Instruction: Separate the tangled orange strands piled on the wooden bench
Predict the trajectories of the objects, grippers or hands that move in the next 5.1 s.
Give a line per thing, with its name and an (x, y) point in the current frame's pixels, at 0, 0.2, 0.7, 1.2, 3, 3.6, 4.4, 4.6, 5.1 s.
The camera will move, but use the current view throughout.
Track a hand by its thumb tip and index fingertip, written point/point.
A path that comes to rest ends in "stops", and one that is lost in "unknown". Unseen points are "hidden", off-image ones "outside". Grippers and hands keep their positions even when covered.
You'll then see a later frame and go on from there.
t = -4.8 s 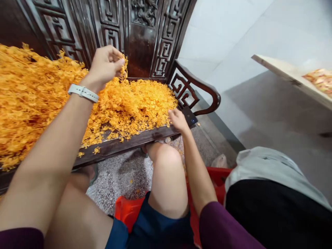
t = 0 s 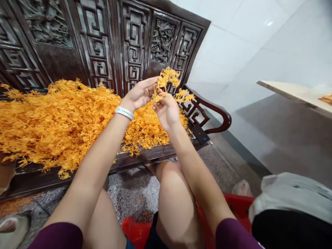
orange branching plastic strand: (169, 86) (162, 81) (156, 103) (168, 107) (172, 105) (173, 110) (173, 107) stops
left hand: (160, 79)/(160, 82) (157, 83)/(157, 79) (160, 94)/(162, 96) (163, 102)/(167, 102) (173, 106)/(168, 110) (174, 113)/(169, 116) (180, 106)/(171, 109) (174, 105)/(168, 107) (174, 102)/(169, 104)
right hand: (160, 95)/(162, 94) (156, 110)/(159, 109) (165, 110)/(161, 114) (171, 107)/(175, 108) unknown

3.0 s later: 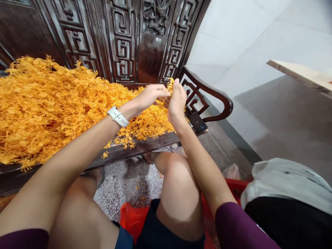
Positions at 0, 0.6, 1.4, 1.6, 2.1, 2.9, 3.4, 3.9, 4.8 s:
orange branching plastic strand: (169, 90) (171, 97) (170, 92) (170, 93) (171, 90) (152, 72) (159, 93) (135, 77) (155, 84)
left hand: (171, 91)/(164, 97) (172, 100)/(165, 104) (179, 92)/(168, 95) (172, 90)/(164, 93) (171, 86)/(165, 89) (152, 69)/(150, 78) (163, 93)/(156, 100) (140, 66)/(140, 73) (163, 66)/(166, 75)

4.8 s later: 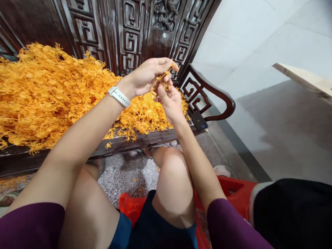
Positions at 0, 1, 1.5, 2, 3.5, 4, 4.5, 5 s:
orange branching plastic strand: (163, 78) (124, 52) (146, 82) (148, 81) (161, 80) (176, 83) (169, 89) (150, 55)
left hand: (172, 61)/(175, 70) (131, 38)/(124, 35) (158, 54)/(156, 59) (156, 59)/(151, 66) (170, 61)/(163, 67) (174, 88)/(165, 91) (171, 90)/(163, 90) (139, 44)/(137, 53)
right hand: (156, 85)/(157, 81) (178, 91)/(168, 94) (144, 90)/(148, 98) (145, 94)/(152, 104) (175, 82)/(175, 89) (185, 78)/(177, 88) (172, 89)/(174, 94) (162, 89)/(158, 96)

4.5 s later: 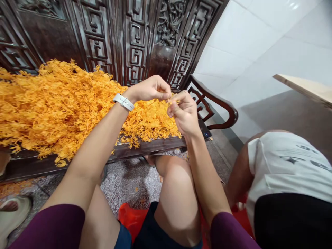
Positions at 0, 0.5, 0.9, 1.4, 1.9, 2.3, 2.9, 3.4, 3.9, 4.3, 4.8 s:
orange branching plastic strand: (170, 100) (153, 69) (165, 81) (170, 93) (170, 88) (142, 71) (155, 82) (163, 107) (165, 103) (154, 83) (163, 89)
left hand: (172, 100)/(164, 100) (143, 60)/(141, 67) (157, 75)/(152, 80) (171, 97)/(164, 98) (175, 90)/(165, 96) (151, 65)/(147, 79) (156, 91)/(154, 92) (161, 107)/(155, 106) (173, 98)/(157, 104) (159, 64)/(160, 81) (171, 73)/(172, 86)
right hand: (172, 100)/(174, 104) (163, 101)/(160, 106) (167, 93)/(167, 97) (168, 89)/(169, 97) (170, 87)/(171, 97) (124, 135)/(125, 138) (171, 98)/(169, 100) (160, 102)/(163, 107) (167, 95)/(168, 102) (186, 113)/(179, 113) (166, 93)/(169, 91)

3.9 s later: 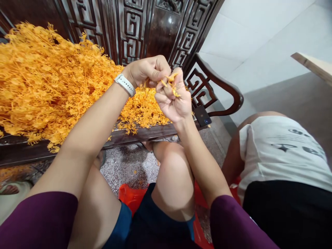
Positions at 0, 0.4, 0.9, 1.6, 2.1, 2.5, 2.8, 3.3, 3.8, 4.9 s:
orange branching plastic strand: (169, 82) (155, 56) (166, 64) (165, 62) (146, 52) (169, 60) (158, 40) (148, 22) (171, 43) (181, 58)
left hand: (179, 75)/(158, 84) (163, 28)/(164, 52) (177, 41)/(178, 60) (166, 41)/(163, 51) (151, 26)/(149, 35) (179, 34)/(174, 50) (164, 13)/(158, 38) outside/(148, 17) (182, 25)/(176, 46) (173, 75)/(171, 68)
right hand: (172, 70)/(172, 81) (197, 90)/(186, 93) (170, 69)/(174, 67) (166, 78)/(168, 87) (189, 60)/(170, 72) (164, 73)/(163, 83) (144, 132)/(143, 134) (184, 67)/(179, 71) (167, 72)/(174, 73) (207, 64)/(214, 44)

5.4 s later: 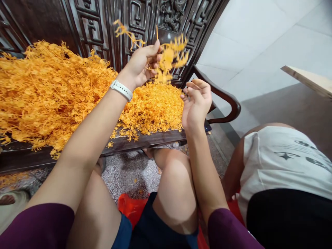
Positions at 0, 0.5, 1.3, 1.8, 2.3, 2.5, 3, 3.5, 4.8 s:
orange branching plastic strand: (163, 55) (177, 65) (166, 52) (145, 48) (157, 60) (166, 71) (178, 66) hidden (173, 77)
left hand: (167, 44)/(161, 51) (177, 66)/(167, 70) (163, 60)/(154, 61) (150, 57)/(140, 61) (152, 64)/(148, 63) (161, 70)/(159, 68) (171, 73)/(172, 72) unknown
right hand: (190, 84)/(192, 79) (168, 88)/(175, 83) (159, 100)/(162, 92) (147, 142)/(139, 133) (171, 87)/(172, 88) (160, 93)/(165, 89) (183, 84)/(183, 89) (147, 126)/(141, 128) (183, 80)/(179, 90)

